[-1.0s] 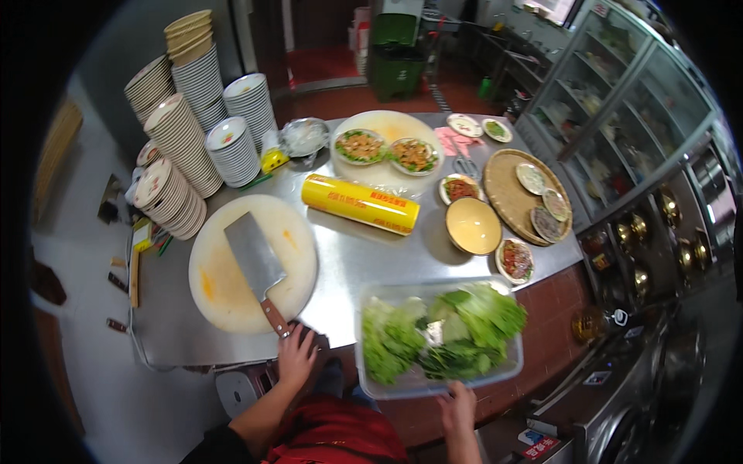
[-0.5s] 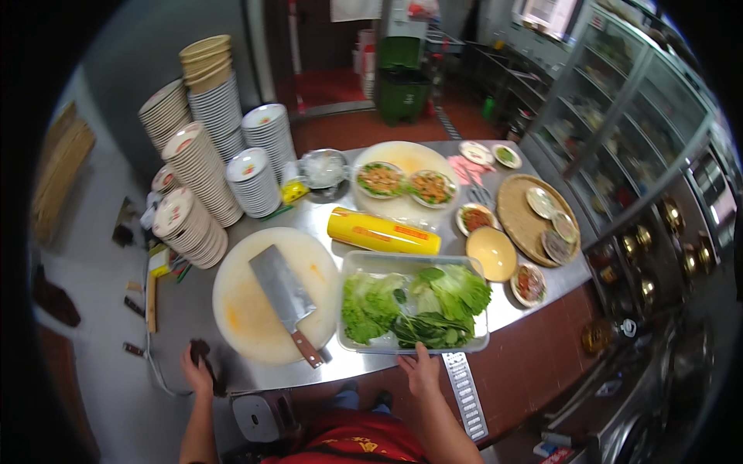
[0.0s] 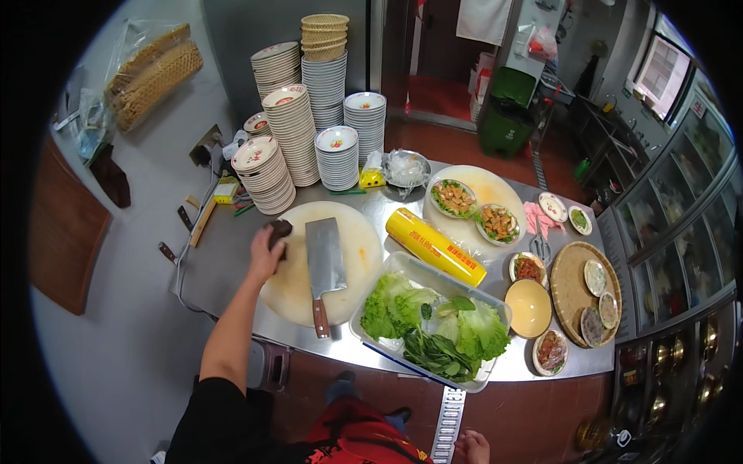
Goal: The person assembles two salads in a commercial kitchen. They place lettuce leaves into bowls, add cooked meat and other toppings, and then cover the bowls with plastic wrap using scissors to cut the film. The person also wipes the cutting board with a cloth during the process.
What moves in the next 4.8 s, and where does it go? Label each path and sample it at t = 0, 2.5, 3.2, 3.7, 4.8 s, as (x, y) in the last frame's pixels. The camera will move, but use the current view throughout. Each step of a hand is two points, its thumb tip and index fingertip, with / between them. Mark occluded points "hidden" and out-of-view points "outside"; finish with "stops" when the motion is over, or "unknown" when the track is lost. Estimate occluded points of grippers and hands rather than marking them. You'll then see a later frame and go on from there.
dark brown cloth: (280, 233) (301, 246) stops
red-rimmed plate of fried pieces on lettuce: (454, 198) (454, 198) (454, 198) (454, 198) (444, 216)
left hand: (278, 246)/(268, 227) (611, 226)/(603, 222) (559, 191)/(552, 193) (536, 205)/(530, 207) (510, 254)/(505, 263)
right hand: (465, 435)/(464, 431) (667, 159)/(663, 152) (555, 138)/(551, 152) (522, 200)/(521, 206) (430, 199)/(426, 205)

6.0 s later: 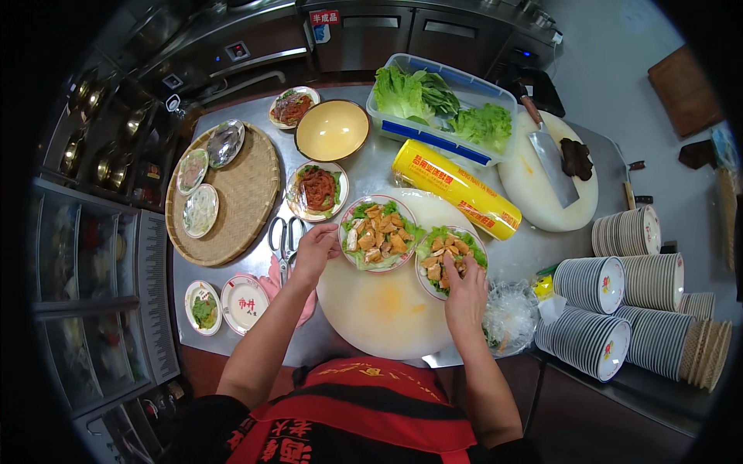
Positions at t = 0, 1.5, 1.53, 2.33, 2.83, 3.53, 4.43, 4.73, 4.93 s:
red-rimmed plate of fried pieces on lettuce: (378, 233) (376, 233) (376, 232) (360, 268) stops
red-rimmed plate of fried pieces on lettuce: (450, 262) (454, 262) (454, 262) (455, 256) (357, 377) outside outside (264, 457) (268, 453)
left hand: (333, 235)/(336, 230) (340, 231)/(341, 223) (340, 231)/(342, 223) (317, 275)/(316, 263) (274, 450)/(308, 360) unknown
right hand: (458, 284)/(451, 261) (414, 269)/(406, 246) (413, 269)/(405, 246) (479, 279)/(476, 275) (461, 353)/(453, 340) outside outside (254, 416)/(255, 411) (323, 355)/(323, 347)

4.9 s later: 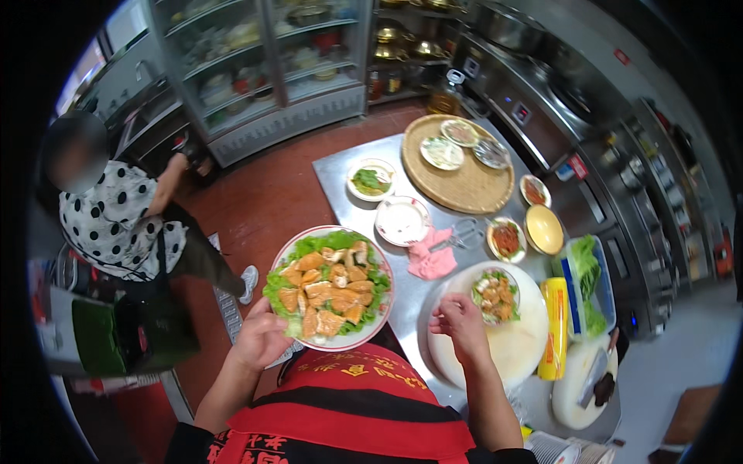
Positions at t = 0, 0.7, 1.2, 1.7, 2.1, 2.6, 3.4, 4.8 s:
red-rimmed plate of fried pieces on lettuce: (496, 296) (496, 296) (438, 322) (374, 388) (374, 354) (531, 305) (543, 318) (590, 313)
red-rimmed plate of fried pieces on lettuce: (330, 288) (322, 285) (275, 257) (280, 257) (297, 243) (410, 283) (472, 320) (478, 315)
left hand: (287, 327)/(304, 291) (293, 322)/(304, 287) (244, 303)/(257, 264) (248, 301)/(263, 263) (261, 288)/(276, 250) (362, 301)/(379, 278) (438, 304)/(451, 304) (558, 286)/(553, 290)
right hand: (444, 303)/(441, 301) (497, 313)/(494, 310) (502, 351)/(489, 324) (477, 433)/(475, 399) (484, 436)/(486, 413) (522, 352)/(521, 340) (509, 352)/(506, 351) (548, 372)/(548, 373)

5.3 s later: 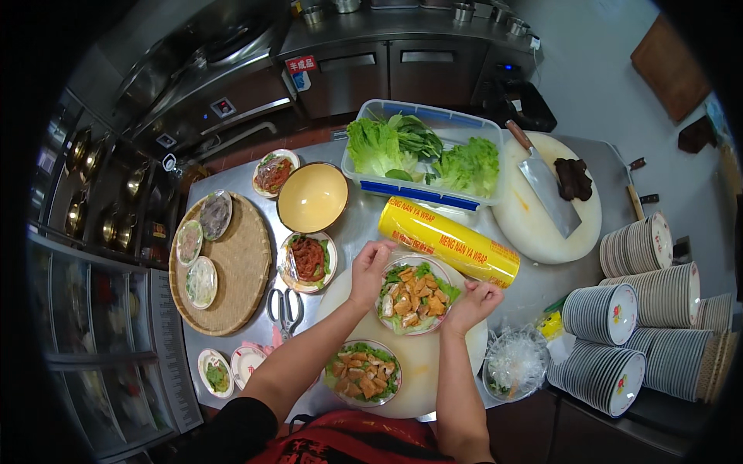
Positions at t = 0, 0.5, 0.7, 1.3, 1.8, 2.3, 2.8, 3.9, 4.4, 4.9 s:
red-rimmed plate of fried pieces on lettuce: (416, 296) (416, 296) (416, 296) (422, 294) (417, 283) (429, 275) (392, 271) (428, 285) (428, 286) (410, 293)
grey-handled scissors: (286, 320) (286, 320) (286, 320) (286, 320) (286, 320) (286, 320) (295, 327) (526, 330) (504, 289) (459, 255)
left hand: (387, 250)/(392, 253) (386, 222)/(388, 231) (365, 244)/(363, 255) (383, 281)/(386, 273) (395, 238)/(404, 244) (435, 259)/(432, 251) (422, 269)/(422, 264) (384, 259)/(396, 263) (385, 272)/(393, 283) (376, 280)/(379, 291)
right hand: (485, 282)/(485, 286) (511, 279)/(512, 282) (504, 314)/(506, 316) (452, 317)/(454, 316) (432, 304)/(431, 308) (314, 311)/(296, 303) (300, 322)/(294, 323) (515, 335)/(517, 334) (499, 289)/(493, 301) (453, 256)/(457, 272)

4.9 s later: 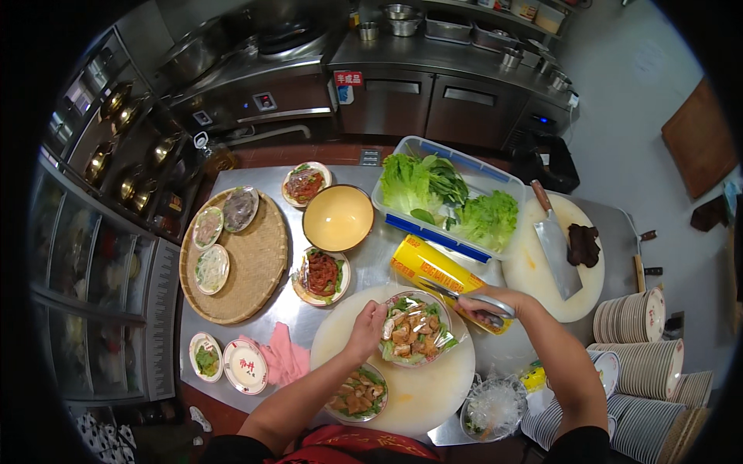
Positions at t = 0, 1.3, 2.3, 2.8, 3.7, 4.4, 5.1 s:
red-rimmed plate of fried pieces on lettuce: (414, 328) (350, 442) (370, 373) (377, 383) (378, 387) (374, 350) (415, 286)
grey-handled scissors: (464, 300) (456, 353) (456, 353) (456, 353) (456, 353) (456, 353) (445, 397)
left hand: (383, 307)/(383, 318) (319, 403)/(329, 374) (317, 340)/(341, 339) (322, 348)/(346, 342) unknown
right hand: (459, 301)/(459, 315) (389, 392)/(352, 377) (452, 391)/(444, 392) (458, 402)/(454, 404) (436, 396)/(432, 397) (433, 374)/(432, 370) (423, 405)/(431, 383)

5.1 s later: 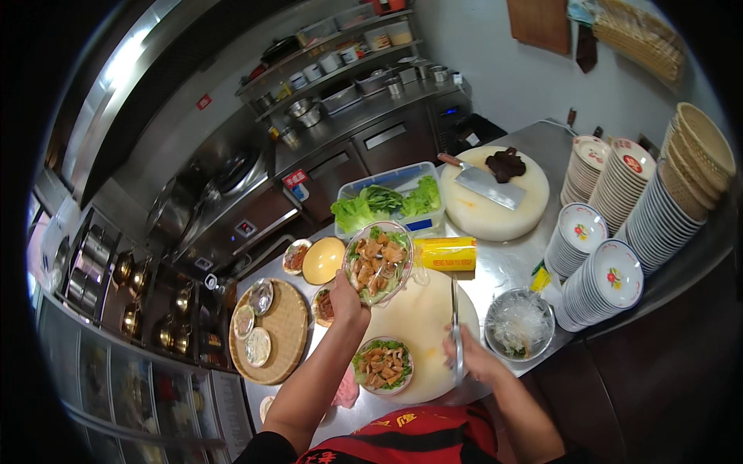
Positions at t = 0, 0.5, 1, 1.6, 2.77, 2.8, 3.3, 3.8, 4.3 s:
red-rimmed plate of fried pieces on lettuce: (378, 262) (456, 270) (467, 279) (477, 289) (451, 282) (451, 282) (453, 270) (453, 287) (445, 278)
grey-handled scissors: (456, 331) (473, 338) (486, 341) (513, 338) (451, 346) stops
left hand: (341, 269)/(355, 262) (417, 271)/(431, 267) (427, 277)/(440, 272) (449, 261)/(462, 263) (405, 274)/(420, 271) (404, 274)/(419, 272) (409, 278)/(424, 270) (437, 246)/(459, 258) (427, 255)/(450, 261)
right hand: (440, 345)/(444, 331) (470, 340)/(452, 330) (487, 337)/(467, 335) (517, 335)/(490, 332) (509, 256)/(485, 238) (508, 256)/(483, 239) (508, 285)/(493, 269) (491, 247)/(472, 257) (507, 278)/(500, 281)

